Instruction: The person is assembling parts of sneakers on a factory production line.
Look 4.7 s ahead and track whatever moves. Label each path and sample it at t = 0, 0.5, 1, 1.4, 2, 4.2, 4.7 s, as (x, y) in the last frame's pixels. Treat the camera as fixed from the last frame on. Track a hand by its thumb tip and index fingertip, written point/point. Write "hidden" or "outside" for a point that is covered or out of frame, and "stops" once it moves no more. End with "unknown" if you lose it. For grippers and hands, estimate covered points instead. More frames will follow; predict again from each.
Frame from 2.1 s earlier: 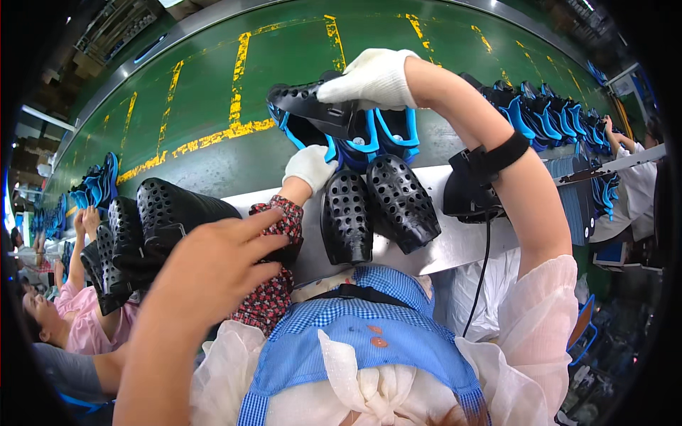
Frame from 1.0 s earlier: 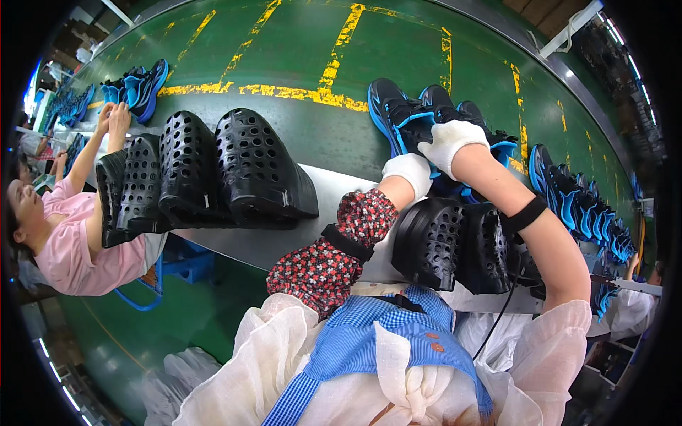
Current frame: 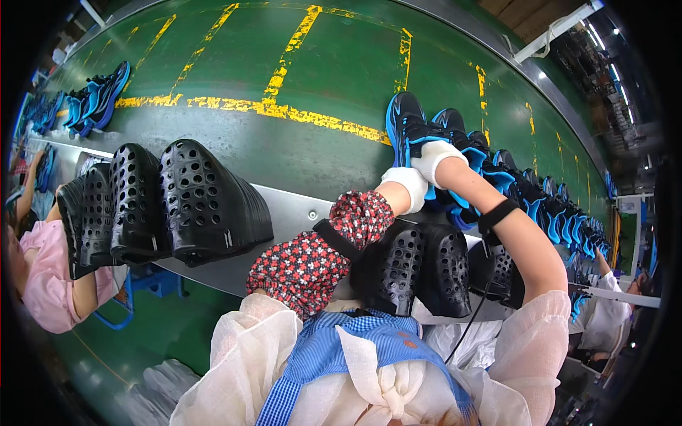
black and blue sneaker: (407, 130) (397, 130) (403, 131) (382, 137) (395, 135) (357, 161) (357, 161)
left hand: (417, 197)/(413, 191) (411, 199)/(406, 194) (413, 200)/(405, 193) (386, 188)/(380, 169) (415, 191)/(422, 163) (255, 309)/(362, 282) (302, 312)/(375, 282)
right hand: (410, 154)/(418, 155) (408, 155)/(415, 151) (411, 149)/(420, 146) (478, 282)/(489, 267) (453, 314)/(484, 294) (471, 299)/(494, 283) (491, 299)/(507, 277)

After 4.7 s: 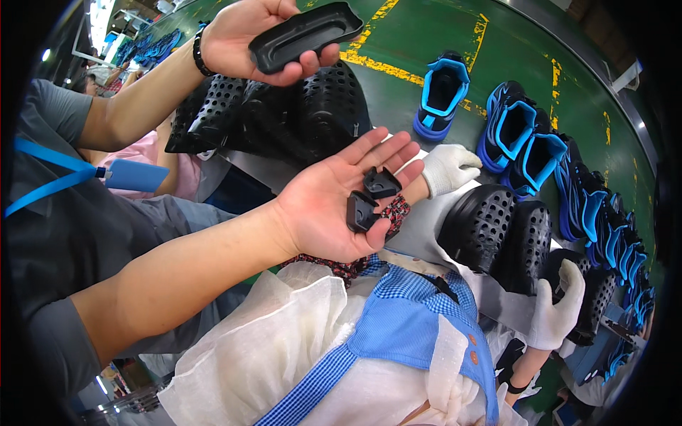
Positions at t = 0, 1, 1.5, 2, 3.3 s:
black and blue sneaker: (505, 128) (505, 128) (505, 128) (505, 128) (490, 120)
left hand: (355, 161)/(430, 166) (298, 198)/(358, 200) (456, 180)/(460, 182) (469, 179)/(473, 181) (491, 163)/(483, 149)
right hand: (543, 284)/(564, 262) (531, 270)/(548, 247) (536, 270)/(552, 243) (529, 274)/(550, 248) (503, 286)/(528, 260)

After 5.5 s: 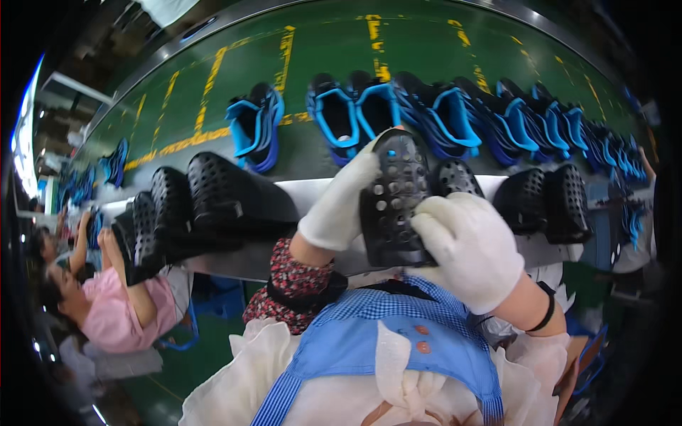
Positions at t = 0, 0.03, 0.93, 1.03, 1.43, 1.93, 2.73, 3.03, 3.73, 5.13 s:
black and blue sneaker: (334, 117) (334, 117) (334, 117) (334, 117) (343, 93) (365, 93) (364, 99) (366, 101) (375, 107) (368, 110)
black perforated shoe insert: (396, 198) (396, 196) (379, 88) (382, 83) (437, 85) (403, 104) hidden hidden hidden hidden
black perforated shoe insert: (458, 181) (458, 181) (458, 181) (458, 181) (458, 181) (458, 181) (458, 181) (458, 181) (462, 205) (465, 195)
left hand: (368, 152)/(393, 132) (369, 148)/(391, 131) (355, 55)/(364, 54) (356, 64)/(369, 67) (386, 109)/(372, 115) (416, 140)/(407, 130) (409, 148)/(404, 147) (401, 145)/(394, 142) (417, 197)/(399, 168) (384, 136)/(350, 118)
right hand: (418, 265)/(425, 229) (421, 261)/(427, 225) (405, 108)/(429, 94) (413, 105)/(434, 93) (457, 94)/(475, 93) (419, 99)/(434, 100) (385, 102)/(387, 105) (380, 102)/(393, 104) (458, 189)/(459, 169) (396, 117)/(401, 111)

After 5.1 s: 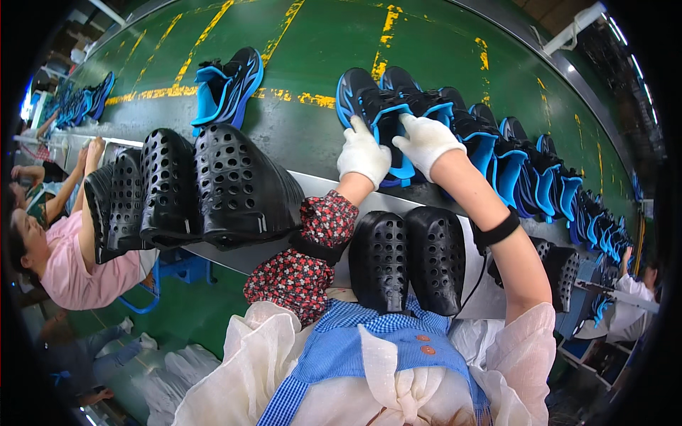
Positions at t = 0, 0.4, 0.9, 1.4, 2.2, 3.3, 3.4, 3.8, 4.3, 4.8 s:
black and blue sneaker: (373, 117) (383, 112) (377, 104) (372, 83) (371, 108) (371, 119) (367, 120) (368, 116) (332, 108) (332, 108)
black and blue sneaker: (410, 96) (410, 96) (410, 96) (410, 96) (410, 96) (410, 96) (410, 96) (410, 96) (406, 99) (425, 127)
black and blue sneaker: (473, 184) (473, 184) (473, 184) (473, 184) (473, 184) (473, 184) (473, 184) (473, 184) (470, 142) (477, 113)
black perforated shoe insert: hidden hidden (424, 142) (401, 146) (411, 141) hidden hidden hidden hidden hidden
left hand: (381, 147)/(351, 117) (395, 148)/(369, 116) (386, 131)/(363, 112) (381, 91)/(379, 86) (407, 175)/(394, 157) (409, 186)/(402, 181) (408, 186)/(401, 181) (393, 173)/(385, 165) (434, 158)/(416, 146) (429, 189)/(415, 172)
right hand: (399, 136)/(407, 129) (413, 131)/(414, 132) (470, 142)/(464, 133) (429, 184)/(442, 166) (428, 148)/(453, 158) (383, 129)/(388, 130) (383, 128)/(385, 128) (391, 120)/(403, 127) (459, 179)/(468, 172) (459, 275)/(481, 238)

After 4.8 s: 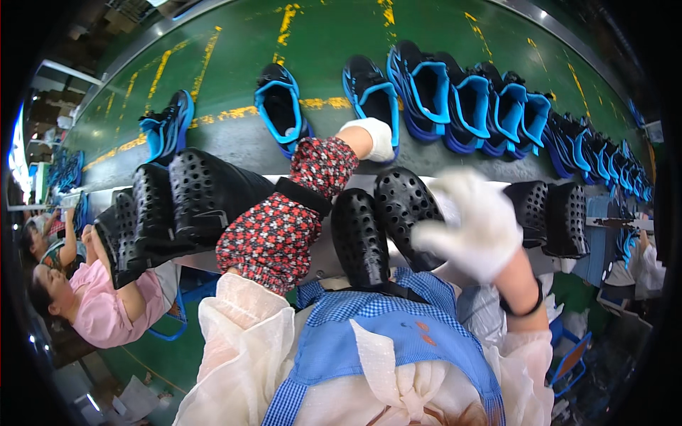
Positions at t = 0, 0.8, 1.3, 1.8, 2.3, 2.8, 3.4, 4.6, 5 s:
black and blue sneaker: (373, 98) (345, 76) (345, 76) (361, 83) (363, 91) (357, 86) (352, 85) (413, 42) (413, 42)
black perforated shoe insert: (409, 216) (406, 118) (367, 83) (381, 104) hidden hidden hidden hidden hidden
black perforated shoe insert: hidden (427, 218) (427, 218) (427, 218) (427, 218) (427, 218) (427, 218) (435, 137) (437, 67)
left hand: (390, 154)/(376, 143) (389, 95)/(420, 88) (369, 74)/(373, 67) (386, 142)/(382, 131) (397, 145)/(391, 141) (394, 143)/(385, 138) (380, 139)/(367, 131) (415, 75)/(439, 77) (406, 26)/(406, 29)
right hand: (420, 227)/(435, 183) (432, 184)/(455, 126) (401, 116)/(434, 109) (405, 98)/(430, 107) (369, 108)/(384, 103) (356, 105)/(374, 95) (387, 185)/(397, 161) (474, 198)/(475, 147) (444, 101)/(463, 92)

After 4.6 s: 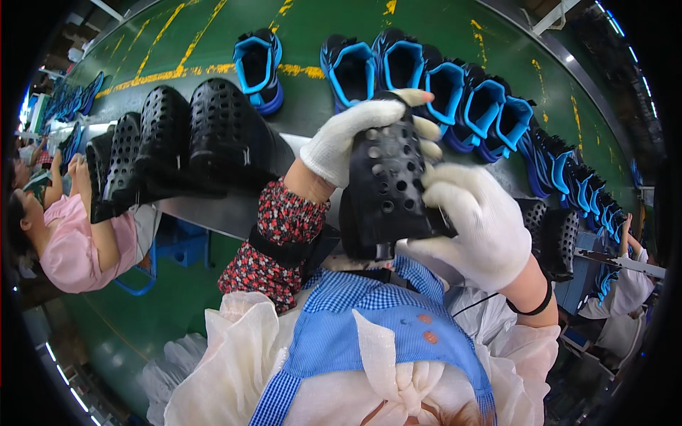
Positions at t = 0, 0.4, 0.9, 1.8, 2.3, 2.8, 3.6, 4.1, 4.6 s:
black and blue sneaker: (399, 62) (399, 62) (395, 53) (388, 74) (374, 72) (372, 69) (352, 72) stops
black and blue sneaker: (441, 85) (441, 85) (441, 85) (441, 85) (441, 85) (441, 85) (441, 85) (406, 73) (402, 73)
black perforated shoe insert: (392, 176) (418, 91) (421, 77) hidden hidden hidden hidden hidden hidden
black perforated shoe insert: hidden (435, 206) (435, 206) (435, 206) (435, 206) (441, 206) (448, 85) (438, 104) hidden
left hand: (389, 99)/(422, 98) (399, 34)/(399, 37) (406, 100)/(401, 92) (408, 133)/(403, 129) (384, 123)/(381, 104) (402, 124)/(400, 100) (454, 71)/(459, 69) (423, 124)/(415, 110) (409, 126)/(407, 123)
right hand: (425, 240)/(434, 193) (420, 128)/(447, 116) (436, 81)/(454, 90) (385, 81)/(394, 81) (438, 253)/(461, 209) (442, 256)/(470, 226) (458, 133)/(484, 125) (448, 105)/(469, 119) (395, 84)/(411, 85)

